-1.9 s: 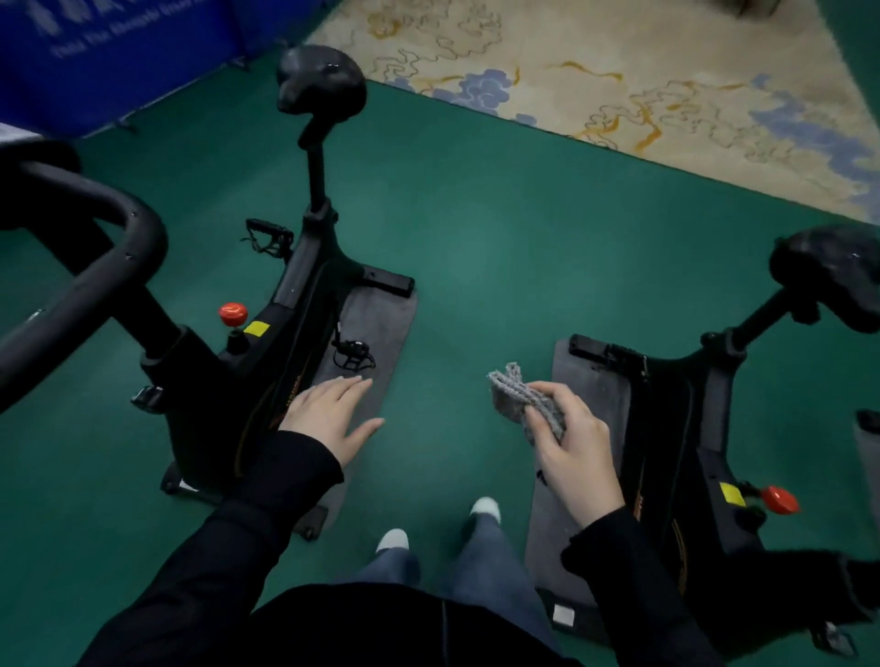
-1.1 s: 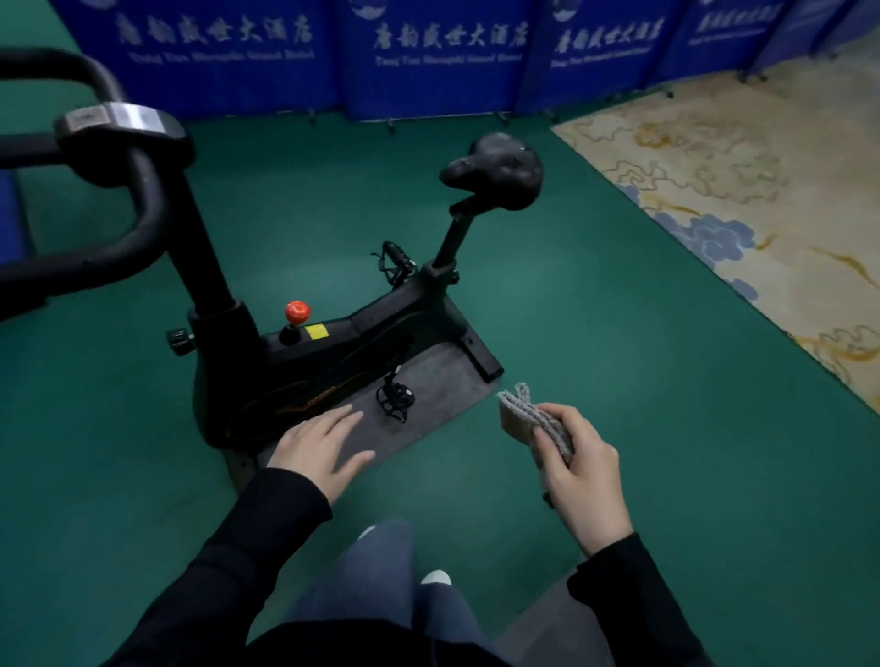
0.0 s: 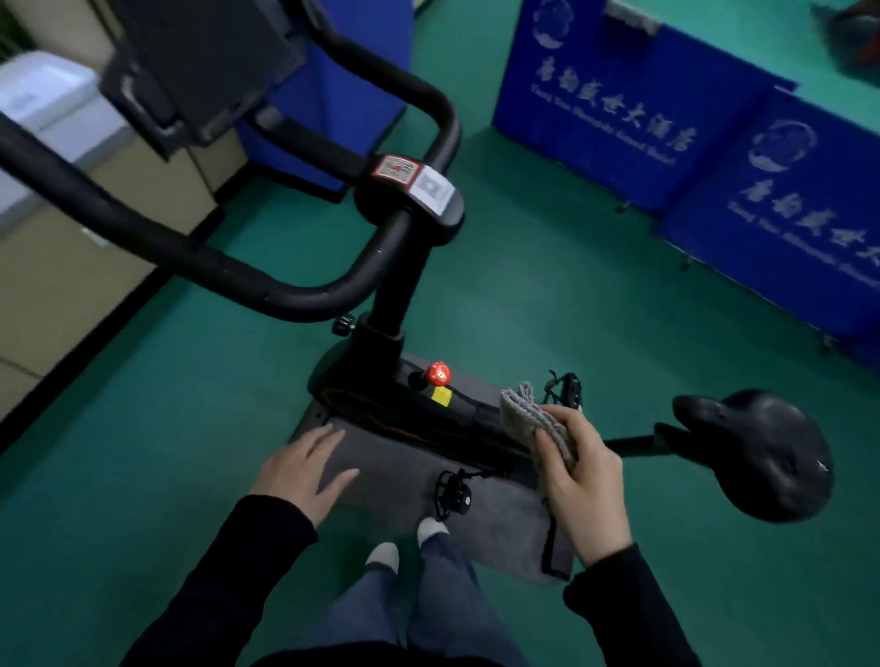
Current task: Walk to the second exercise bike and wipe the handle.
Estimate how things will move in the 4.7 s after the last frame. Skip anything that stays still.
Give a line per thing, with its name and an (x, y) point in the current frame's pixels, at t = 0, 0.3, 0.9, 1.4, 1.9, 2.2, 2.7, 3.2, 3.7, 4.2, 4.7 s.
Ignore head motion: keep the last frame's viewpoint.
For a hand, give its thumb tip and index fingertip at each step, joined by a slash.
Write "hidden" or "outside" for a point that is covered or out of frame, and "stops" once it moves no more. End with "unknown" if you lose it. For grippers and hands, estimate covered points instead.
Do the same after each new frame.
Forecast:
gray cleaning cloth: (532, 422) (497, 321) (308, 230) (135, 136) outside outside outside (52, 181) (53, 139) (109, 174) (132, 186)
left hand: (355, 462)/(340, 422) (314, 435)/(279, 407) (209, 377)/(152, 349) (72, 268)/(14, 238) (22, 172)/outside (33, 180)/outside (77, 205)/(9, 173) (109, 222)/(29, 184) (108, 217)/(36, 182) (107, 222)/(28, 180) (111, 222)/(36, 184)
right hand: (536, 436)/(531, 417) (504, 327)/(497, 313) (322, 233)/(304, 216) (153, 140)/(125, 123) outside outside (41, 151)/outside (118, 201)/(51, 176) (60, 141)/(28, 108) (79, 147)/(54, 149) (111, 173)/(80, 169)

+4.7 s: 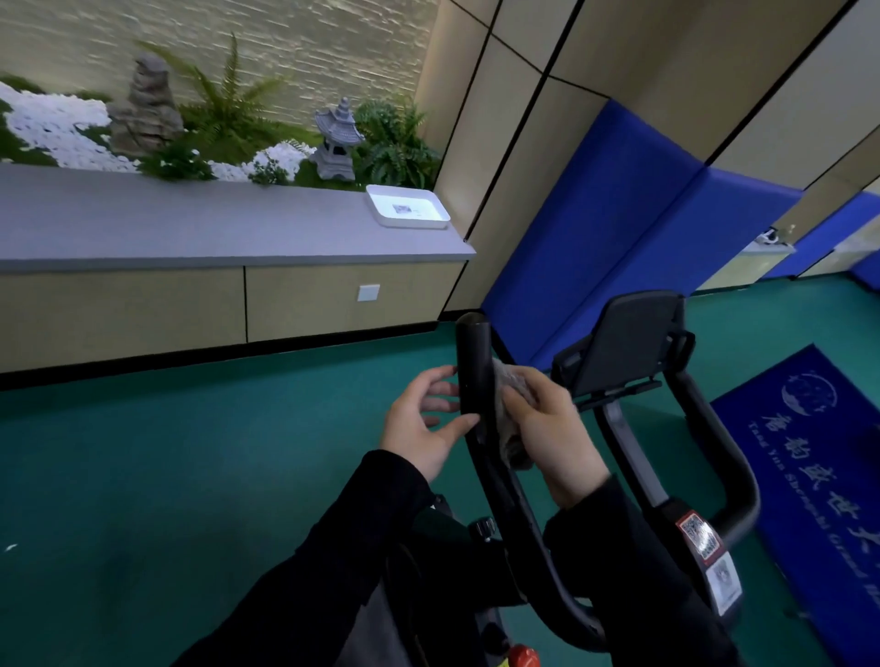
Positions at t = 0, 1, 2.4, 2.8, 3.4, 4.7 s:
gray cleaning cloth: (507, 406) (445, 393) (501, 344) (501, 410) (520, 461) (531, 499)
left hand: (474, 415)/(461, 368) (474, 421)/(463, 403) (460, 406)/(456, 359) (497, 366)/(496, 345) (514, 363)/(492, 364) (510, 356)/(489, 362)
right hand: (503, 389)/(488, 373) (481, 385)/(457, 393) (505, 345)/(496, 301) (505, 390)/(482, 375) (525, 496)/(528, 466) (527, 469)/(509, 455)

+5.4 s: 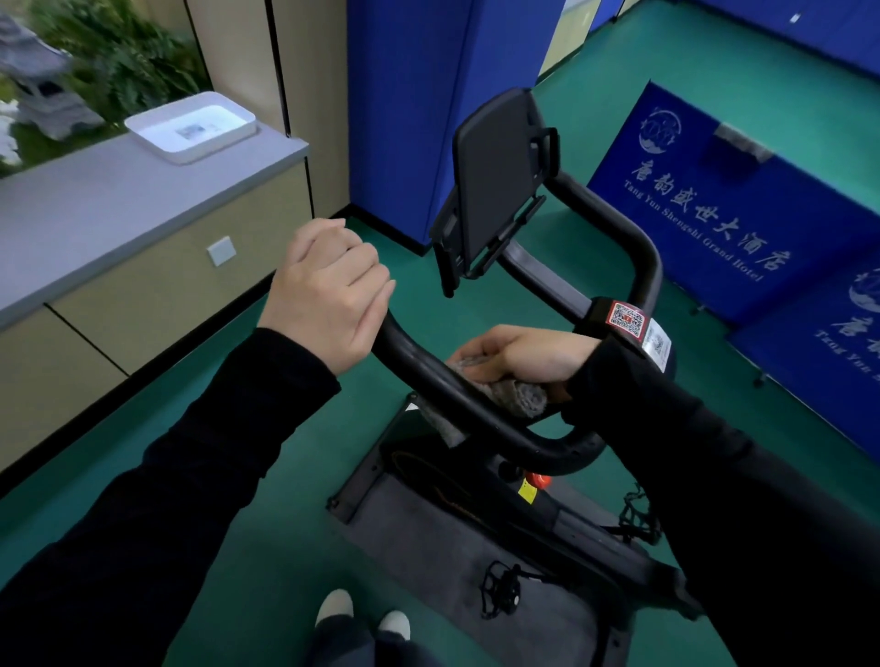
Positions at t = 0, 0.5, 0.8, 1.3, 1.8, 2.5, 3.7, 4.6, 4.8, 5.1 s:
gray cleaning cloth: (498, 396) (508, 403) (542, 431) (514, 445) (480, 450) (424, 355) (367, 397) (512, 460) (551, 478) (597, 464)
left hand: (384, 262)/(368, 276) (384, 264)/(368, 275) (387, 268)/(371, 280) (388, 268)/(369, 282) (388, 270)/(368, 283) (392, 270)/(377, 276) (390, 271)/(370, 281) (490, 389)/(475, 380) stops
right hand: (463, 381)/(441, 389) (519, 434)/(513, 410) (532, 455)/(542, 434) (505, 442)/(524, 435) (483, 448)/(495, 447) (407, 374)/(413, 363) (384, 385)/(405, 379) unknown

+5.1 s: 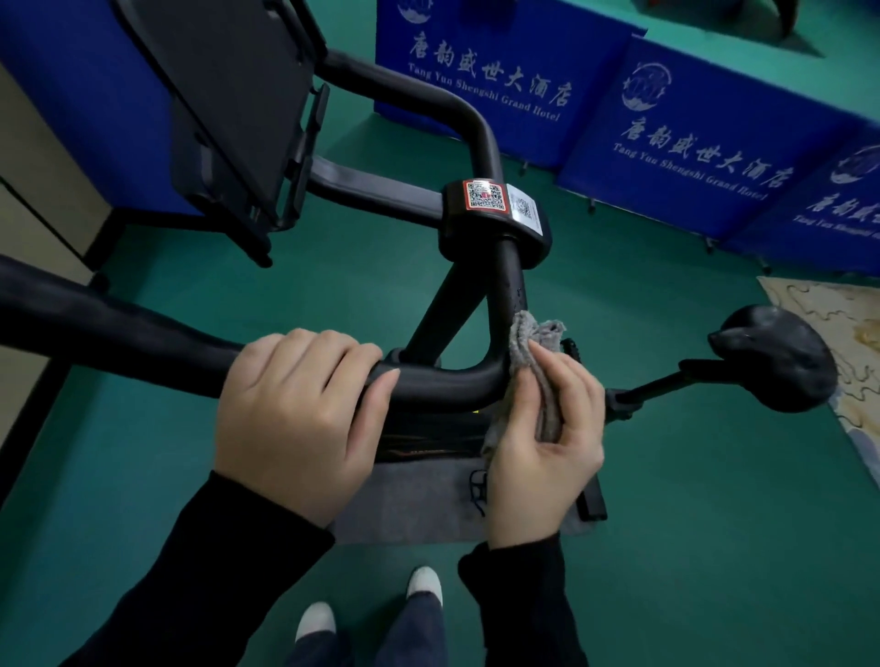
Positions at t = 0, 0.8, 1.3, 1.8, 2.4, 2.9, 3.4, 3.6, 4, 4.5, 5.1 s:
gray cleaning cloth: (532, 364) (450, 335) (474, 328) (479, 310) (548, 351) (505, 372) (510, 386) (514, 372) (546, 304) (507, 254) (472, 285)
left hand: (380, 355)/(360, 352) (377, 350)/(363, 353) (374, 348)/(359, 351) (468, 348)/(438, 367) (460, 352)/(437, 367) (463, 356)/(439, 367) (463, 352)/(440, 370) (514, 332)/(480, 341) (518, 329)/(483, 333) (529, 327)/(492, 344) (527, 328)/(486, 350)
right hand: (525, 374)/(533, 348) (435, 347)/(422, 354) (456, 359)/(448, 363) (495, 319)/(484, 318) (548, 348)/(566, 328) (506, 339)/(495, 321) (510, 351)/(497, 338) (511, 340)/(505, 339) (534, 315)/(537, 299) (514, 266)/(500, 265) (469, 283)/(462, 289)

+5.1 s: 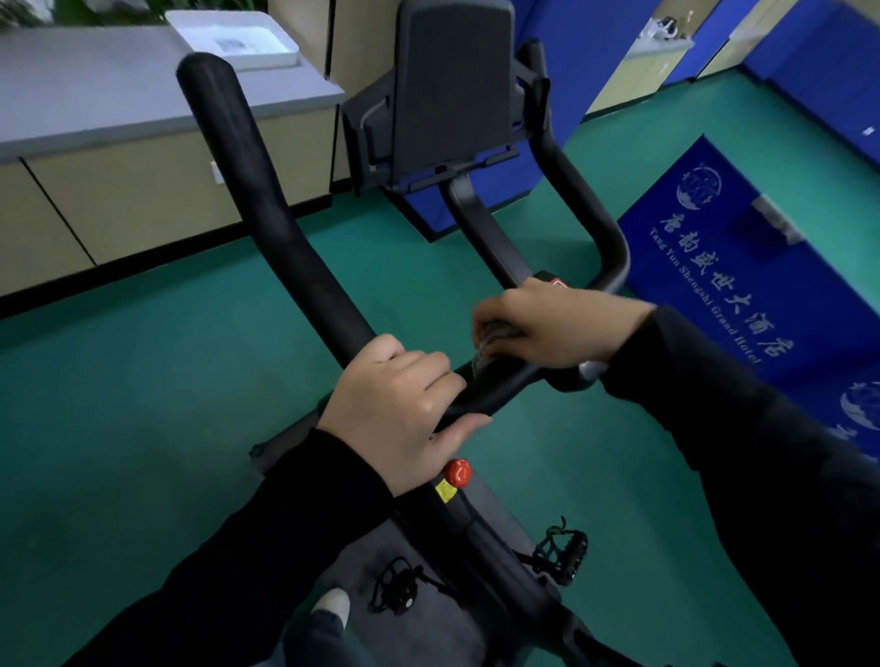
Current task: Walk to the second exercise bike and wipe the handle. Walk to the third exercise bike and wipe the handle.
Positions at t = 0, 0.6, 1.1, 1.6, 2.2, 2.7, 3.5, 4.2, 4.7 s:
gray cleaning cloth: (490, 347) (508, 420) (480, 426) (549, 447) (320, 567) hidden hidden hidden hidden
left hand: (486, 401)/(446, 392) (484, 398)/(447, 383) (485, 399)/(451, 386) (493, 411)/(455, 383) outside/(162, 576) unknown
right hand: (487, 343)/(480, 343) (518, 417)/(538, 400) (484, 412)/(491, 390) (552, 447)/(558, 424) (332, 551)/(315, 523) unknown

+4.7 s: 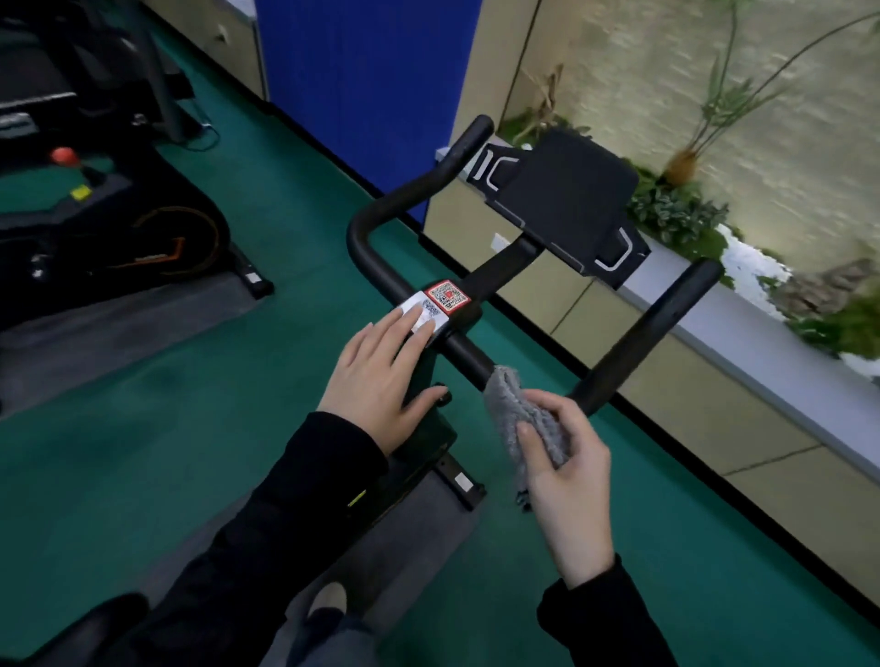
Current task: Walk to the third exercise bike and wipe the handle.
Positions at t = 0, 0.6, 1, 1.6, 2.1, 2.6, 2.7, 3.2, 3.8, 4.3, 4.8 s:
gray cleaning cloth: (520, 424) (473, 344) (467, 338) (468, 344) (523, 382) (510, 375) (510, 369) (441, 413) (449, 407) (506, 441) (522, 401)
left hand: (443, 385)/(425, 319) (448, 362)/(452, 296) (440, 368)/(451, 298) (437, 368)/(452, 299) (451, 371)/(468, 319) (462, 369)/(464, 339) (459, 368)/(464, 339) (448, 352)/(470, 322) (458, 350)/(470, 325) (488, 380)/(489, 355) (485, 376)/(490, 353)
right hand: (520, 425)/(515, 400) (490, 391)/(468, 348) (484, 370)/(467, 335) (480, 387)/(470, 341) (523, 430)/(514, 383) (520, 399)/(505, 368) (510, 417)/(497, 374) (443, 399)/(450, 386) (450, 387)/(454, 387) (507, 424)/(522, 421) (510, 401)/(523, 388)

